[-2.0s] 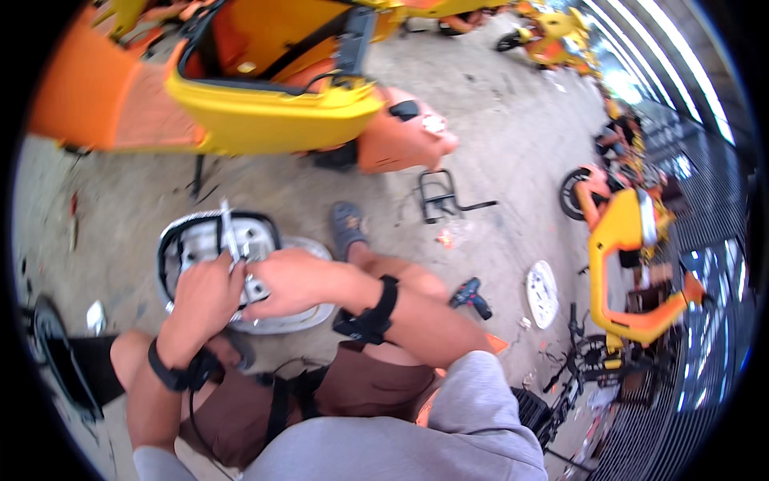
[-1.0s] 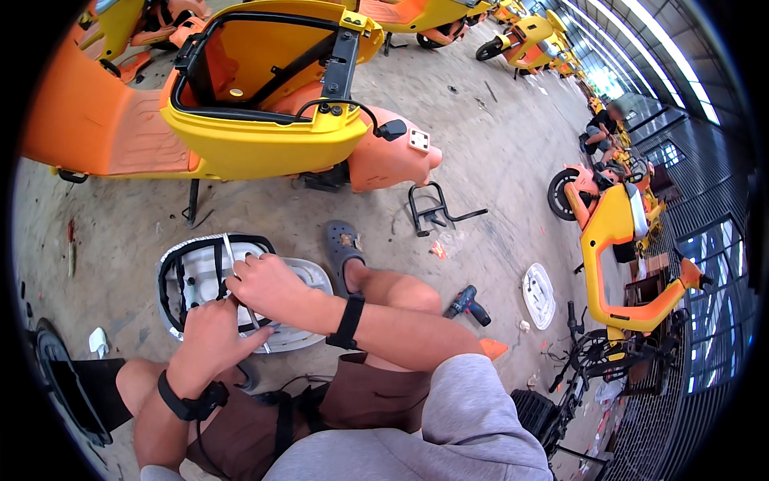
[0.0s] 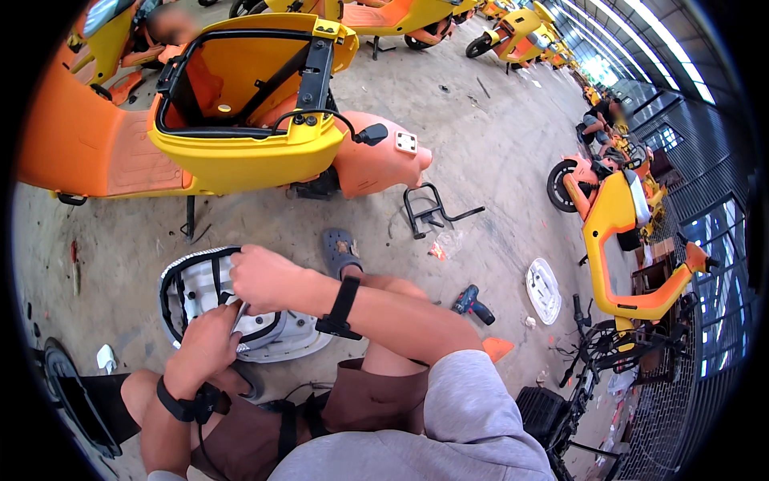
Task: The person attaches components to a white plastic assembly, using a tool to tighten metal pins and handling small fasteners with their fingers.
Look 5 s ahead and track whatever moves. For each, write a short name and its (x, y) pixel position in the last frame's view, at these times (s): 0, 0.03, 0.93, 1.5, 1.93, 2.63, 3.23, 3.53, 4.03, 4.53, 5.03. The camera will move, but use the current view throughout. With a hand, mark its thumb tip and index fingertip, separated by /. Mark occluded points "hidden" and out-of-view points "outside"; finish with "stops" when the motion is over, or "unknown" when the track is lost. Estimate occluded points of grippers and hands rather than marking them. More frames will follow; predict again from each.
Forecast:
metal T-handle socket wrench: (240, 307) (240, 308) (223, 323) (241, 295) (239, 297) (258, 287) (259, 241) (217, 239) (215, 257) (224, 250) (242, 231)
small metal nut: hidden hidden hidden hidden hidden hidden hidden hidden (260, 306) (235, 303) (146, 256)
left hand: (238, 338)/(237, 308) (238, 339)/(236, 310) (240, 345)/(227, 324) (238, 328)/(232, 299) (232, 328)/(226, 303) (171, 262)/(179, 252) (176, 279)/(183, 281) (232, 284)/(257, 291) (231, 275)/(243, 293) (227, 289)/(238, 274) (133, 252)/(151, 250)
right hand: (254, 308)/(255, 291) (253, 309)/(253, 293) (254, 321)/(252, 311) (257, 300)/(270, 292) (261, 310)/(270, 299) (270, 292)/(281, 289) (281, 221)/(298, 252) (268, 228)/(277, 266) (255, 247)/(261, 287) (274, 241)/(276, 280) (326, 235)/(344, 274)

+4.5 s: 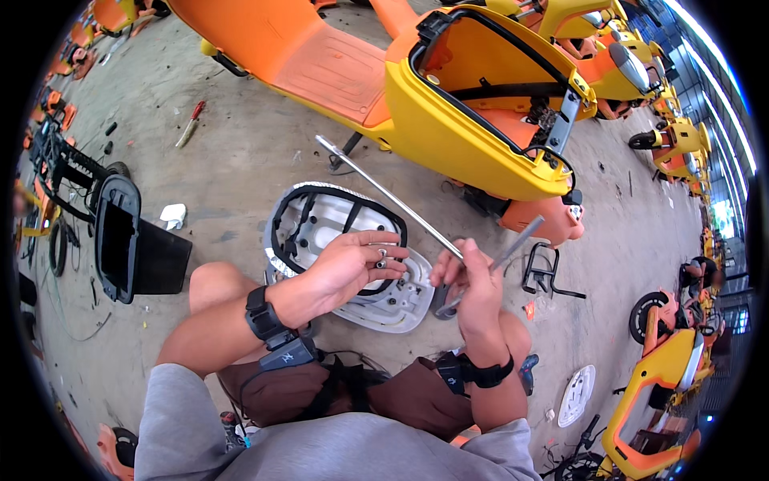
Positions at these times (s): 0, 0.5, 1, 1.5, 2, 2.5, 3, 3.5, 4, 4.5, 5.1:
metal T-handle socket wrench: (415, 216) (441, 210) (431, 231) (422, 236) (434, 232) (433, 228) (437, 230) (468, 247) (406, 249) (396, 247) (379, 221)
small metal nut: (381, 262) (321, 170) (322, 166) (320, 170) hidden hidden hidden hidden hidden hidden hidden
left hand: (384, 247)/(397, 239) (308, 157)/(328, 168) (310, 158)/(327, 162) (310, 159)/(326, 166) (336, 165)/(341, 163) (338, 168)/(340, 152) (344, 165)/(343, 145) (379, 206)/(381, 201) (371, 239)/(371, 240) (367, 243)/(370, 249) (364, 243)/(367, 249)
right hand: (471, 239)/(447, 270) (520, 262)/(509, 300) (517, 276)/(510, 310) (509, 280)/(505, 310) (515, 265)/(497, 289) (497, 250)/(483, 253) (498, 253)/(481, 261) (526, 254)/(508, 263) (428, 246)/(431, 259) (410, 238)/(418, 246) (394, 221)/(401, 230)

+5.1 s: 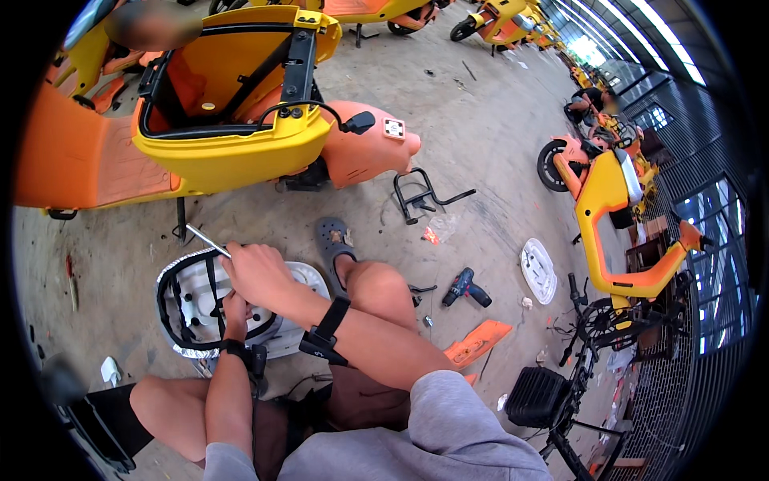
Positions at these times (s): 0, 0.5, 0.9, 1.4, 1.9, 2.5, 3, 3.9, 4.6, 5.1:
metal T-handle socket wrench: (231, 262) (232, 262) (239, 252) (229, 257) (218, 260) (235, 265) (224, 259) (235, 252) (247, 259) (231, 262)
left hand: (243, 285)/(249, 288) (246, 289)/(248, 291) (243, 291)/(240, 279) (214, 281)/(219, 270) (200, 271)/(197, 254) (232, 282)/(225, 256) (221, 273)/(212, 254) (234, 273)/(231, 248) (221, 255)/(203, 227) (226, 267)/(217, 254)
right hand: (224, 259)/(238, 261) (221, 257)/(234, 261) (235, 237)/(237, 233) (222, 250)/(229, 234) (226, 262)/(237, 254) (232, 257)/(232, 229) (235, 257)/(233, 245) (236, 247)/(244, 254) (241, 250)/(241, 227) (237, 253)/(241, 244)

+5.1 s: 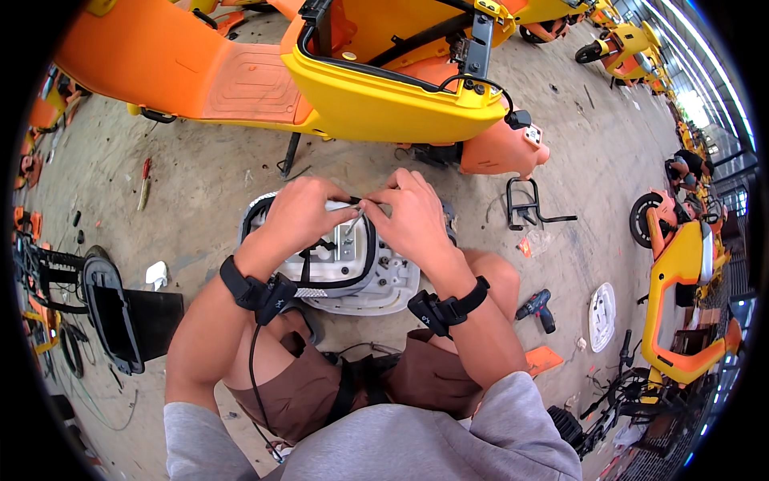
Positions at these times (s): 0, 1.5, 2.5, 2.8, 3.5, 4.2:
right hand: (368, 201)/(373, 193) (361, 203)/(361, 198) (363, 207)/(365, 192) (365, 201)/(363, 193) (360, 205)/(366, 209) (376, 205)/(376, 201)

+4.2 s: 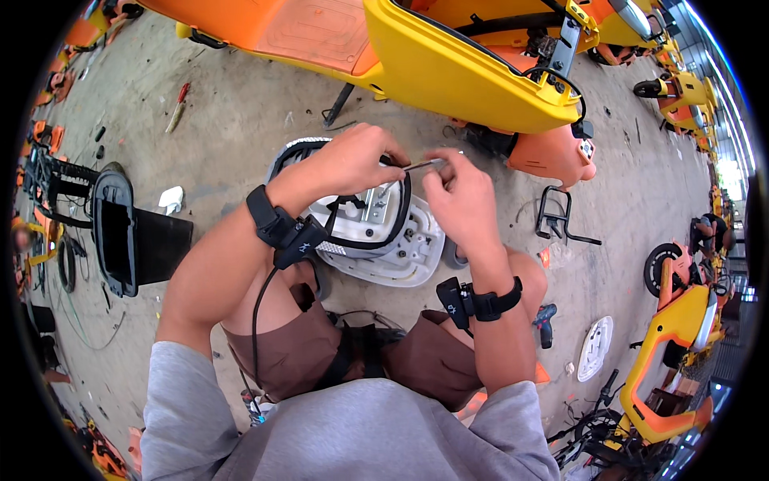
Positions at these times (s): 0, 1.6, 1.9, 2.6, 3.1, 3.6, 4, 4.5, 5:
metal T-handle socket wrench: (402, 171) (402, 175) (404, 165) (420, 179) (415, 173) (406, 179) (411, 165) (403, 174) (418, 174)
left hand: (398, 177)/(400, 163) (409, 172)/(413, 151) (399, 171)/(404, 159) (413, 171)/(407, 165) (414, 180)/(418, 161) (399, 187)/(385, 169) (397, 172)/(403, 163) (405, 170)/(377, 170) (412, 174)/(410, 168)
right hand: (429, 172)/(427, 169) (409, 201)/(411, 192) (433, 183)/(442, 164) (444, 187)/(448, 189) (446, 181)/(448, 156) (412, 201)/(426, 212) (418, 178)/(422, 173) (409, 195)/(417, 198) (422, 184)/(429, 187)

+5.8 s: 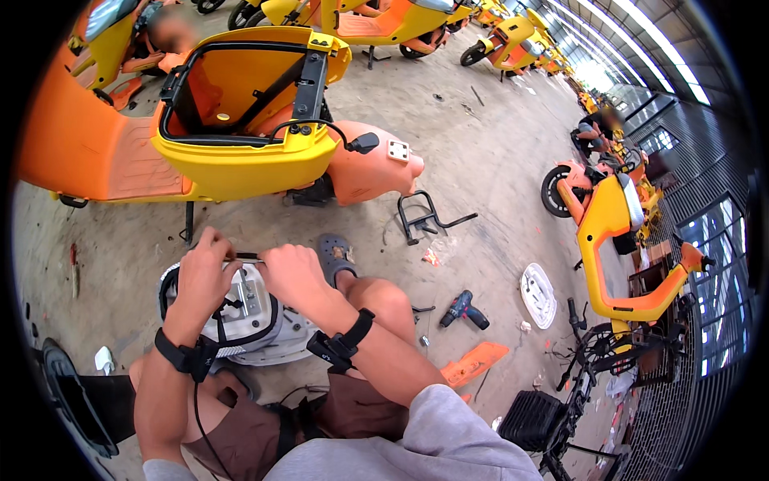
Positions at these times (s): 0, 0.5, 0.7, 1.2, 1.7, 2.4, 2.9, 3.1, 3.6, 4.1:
metal T-handle socket wrench: (239, 261) (238, 261) (251, 260) (244, 267) (241, 274) (237, 271) (246, 286) (246, 284) (242, 280) (254, 271)
left hand: (237, 262)/(229, 262) (233, 272)/(239, 261) (236, 276)/(252, 263) (240, 273)/(233, 256) (246, 272)/(218, 232) (251, 311)/(223, 247) (234, 306)/(236, 294) (236, 299)/(227, 285) (222, 266)/(218, 259) (215, 267)/(210, 263)
right hand: (262, 269)/(268, 266) (253, 267)/(250, 259) (267, 269)/(263, 263) (255, 270)/(273, 275) (243, 289)/(250, 292) (237, 278)/(245, 286) (254, 289)/(244, 268) (255, 284)/(264, 275) (246, 286)/(250, 276) (252, 248)/(256, 255)

